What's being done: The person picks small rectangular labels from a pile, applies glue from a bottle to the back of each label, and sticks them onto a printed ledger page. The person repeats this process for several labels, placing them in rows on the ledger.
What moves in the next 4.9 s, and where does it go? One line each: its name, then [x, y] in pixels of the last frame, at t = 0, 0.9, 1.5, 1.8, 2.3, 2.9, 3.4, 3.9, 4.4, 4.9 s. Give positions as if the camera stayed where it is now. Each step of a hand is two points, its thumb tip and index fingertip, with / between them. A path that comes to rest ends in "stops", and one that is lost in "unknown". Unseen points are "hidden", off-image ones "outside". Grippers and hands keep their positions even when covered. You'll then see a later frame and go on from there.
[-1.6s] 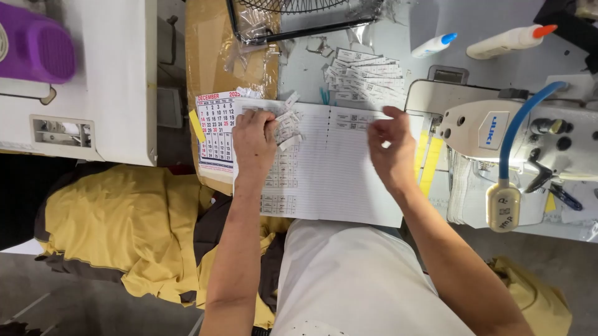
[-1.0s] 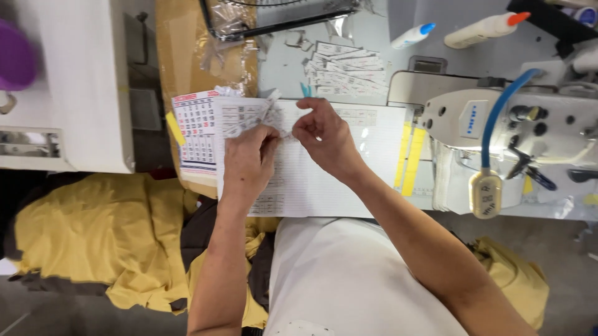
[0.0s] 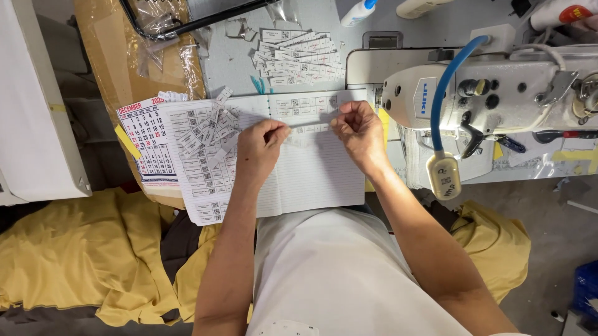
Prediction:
small printed paper label: [310, 129] [319, 139] [317, 138] [316, 135] [306, 121] [317, 132] [307, 117] stops
left hand: [289, 129]/[287, 131] [300, 144]/[302, 143] [312, 138]/[320, 114] [296, 134]/[299, 134] [278, 124]/[278, 120] [303, 130]/[305, 132] [284, 122]/[281, 120] stops
right hand: [332, 121]/[339, 111] [337, 129]/[345, 118] [329, 135]/[338, 121] [339, 129]/[349, 118] [330, 119]/[335, 111] [338, 129]/[343, 121] [334, 117]/[334, 109] [333, 117]/[336, 107] [333, 118]/[339, 106] [350, 113]/[351, 101]

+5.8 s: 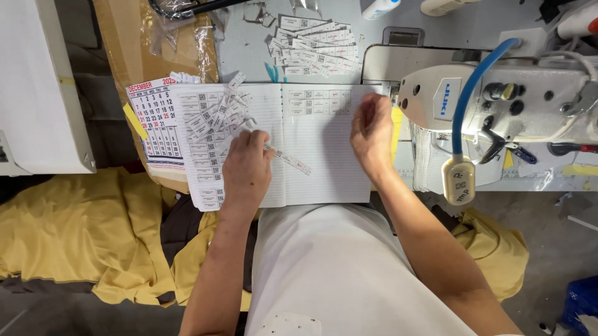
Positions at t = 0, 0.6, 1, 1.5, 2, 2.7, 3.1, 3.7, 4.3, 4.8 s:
small printed paper label: [288, 160] [282, 160] [299, 150] [323, 133] [320, 120] stops
left hand: [271, 152]/[265, 142] [283, 163]/[275, 162] [298, 151]/[287, 137] [306, 132]/[299, 131] [294, 118]/[291, 123] [293, 119]/[289, 121] [294, 119]/[290, 121] [288, 122]/[281, 113] [230, 90]/[226, 95] [298, 150]/[296, 155]
right hand: [350, 113]/[353, 102] [287, 166]/[285, 143] [315, 156]/[317, 141] [344, 135]/[351, 125] [344, 121]/[349, 111] [347, 122]/[355, 108] [347, 122]/[355, 109] [349, 120]/[361, 108] [352, 124]/[361, 107] [304, 143]/[308, 122]

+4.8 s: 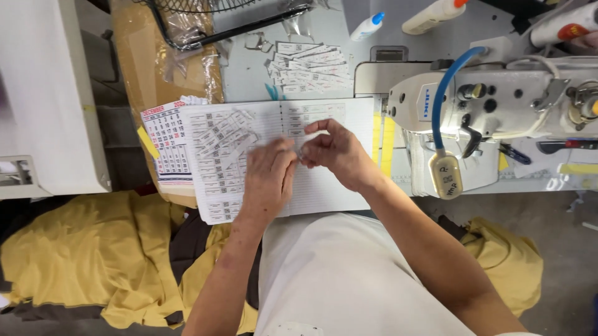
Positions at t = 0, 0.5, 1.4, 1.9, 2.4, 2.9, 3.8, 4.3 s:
small printed paper label: [299, 154] [326, 168] [318, 139] stops
small printed paper label: hidden hidden hidden hidden hidden hidden [234, 122] [247, 125]
left hand: [298, 156]/[296, 161] [311, 169]/[311, 168] [299, 137]/[295, 139] [297, 137]/[294, 140] [297, 137]/[294, 140] [296, 138]/[291, 137] [236, 127]/[228, 128] [239, 129]/[236, 133]
right hand: [304, 151]/[306, 132] [338, 165]/[344, 151] [341, 139]/[345, 129] [341, 139]/[347, 128] [342, 140]/[350, 127] [346, 137]/[362, 125] [352, 137]/[362, 126] [277, 154]/[297, 110]

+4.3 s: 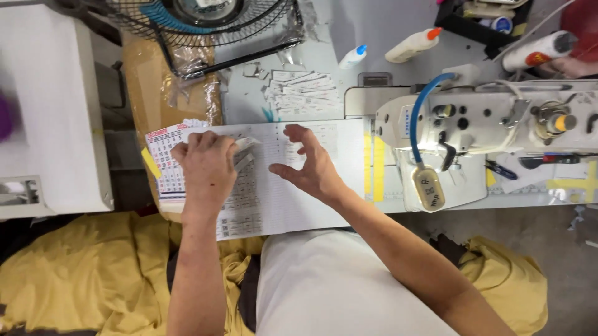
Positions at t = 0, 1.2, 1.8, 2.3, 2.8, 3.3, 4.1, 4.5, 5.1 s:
small printed paper label: [243, 144] [313, 176] [312, 169] stops
left hand: [235, 148]/[233, 152] [292, 174]/[290, 180] [291, 167]/[287, 172] [291, 166]/[287, 172] [291, 166]/[287, 171] [291, 166]/[286, 171] [286, 172]/[278, 161] [236, 156]/[237, 147] [245, 153]/[242, 158]
right hand: [270, 170]/[289, 130] [334, 175]/[342, 164] [333, 167]/[342, 156] [334, 166]/[342, 157] [333, 166]/[343, 157] [334, 165]/[344, 161] [333, 163]/[347, 160] [342, 163]/[349, 159] [332, 166]/[338, 157]

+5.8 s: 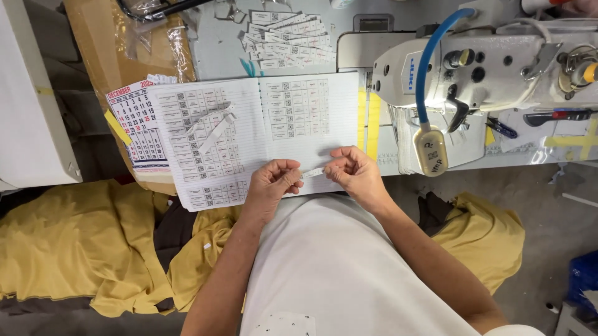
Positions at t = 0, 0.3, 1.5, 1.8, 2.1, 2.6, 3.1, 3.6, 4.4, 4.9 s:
small printed paper label: [313, 172] [309, 160] [302, 139] stops
small printed paper label: hidden hidden hidden hidden hidden [211, 116] [282, 139] [313, 180] [305, 149] [304, 148]
left hand: [299, 172]/[298, 166] [293, 163]/[291, 157] [279, 141]/[278, 142] [280, 140]/[278, 141] [278, 139]/[273, 141] [211, 120]/[200, 118] [275, 154]/[271, 154] [297, 185]/[294, 182] [283, 149]/[279, 150] [281, 149]/[278, 150]
right hand: [327, 170]/[331, 155] [325, 156]/[328, 147] [323, 140]/[331, 129] [323, 138]/[332, 128] [326, 139]/[339, 129] [335, 139]/[341, 129] [275, 170]/[294, 113] [329, 176]/[332, 163] [329, 149]/[333, 137] [330, 149]/[336, 138]

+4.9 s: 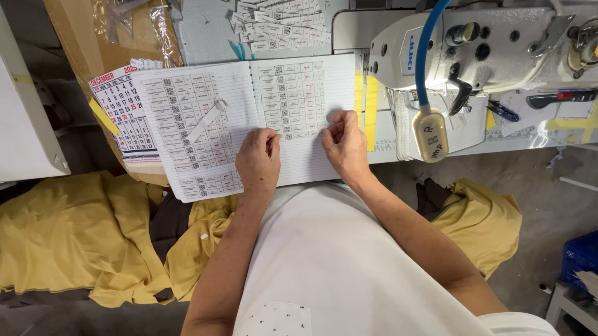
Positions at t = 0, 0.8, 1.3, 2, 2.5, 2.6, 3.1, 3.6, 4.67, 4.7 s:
white glue bottle with blue cap: outside outside outside outside outside outside outside outside [279, 139] [278, 138]
left hand: [276, 135]/[273, 137] [276, 135]/[273, 139] [253, 132]/[251, 130] [270, 139]/[268, 129] [278, 135]/[272, 132] [276, 140]/[273, 131] [265, 139]/[274, 129] [279, 132]/[281, 129] [279, 155]/[283, 154] [278, 155]/[283, 155]
right hand: [327, 135]/[333, 123] [327, 134]/[333, 125] [328, 133]/[336, 126] [321, 134]/[335, 124] [321, 12]/outside outside outside outside [287, 144]/[274, 121] [286, 143]/[273, 121]

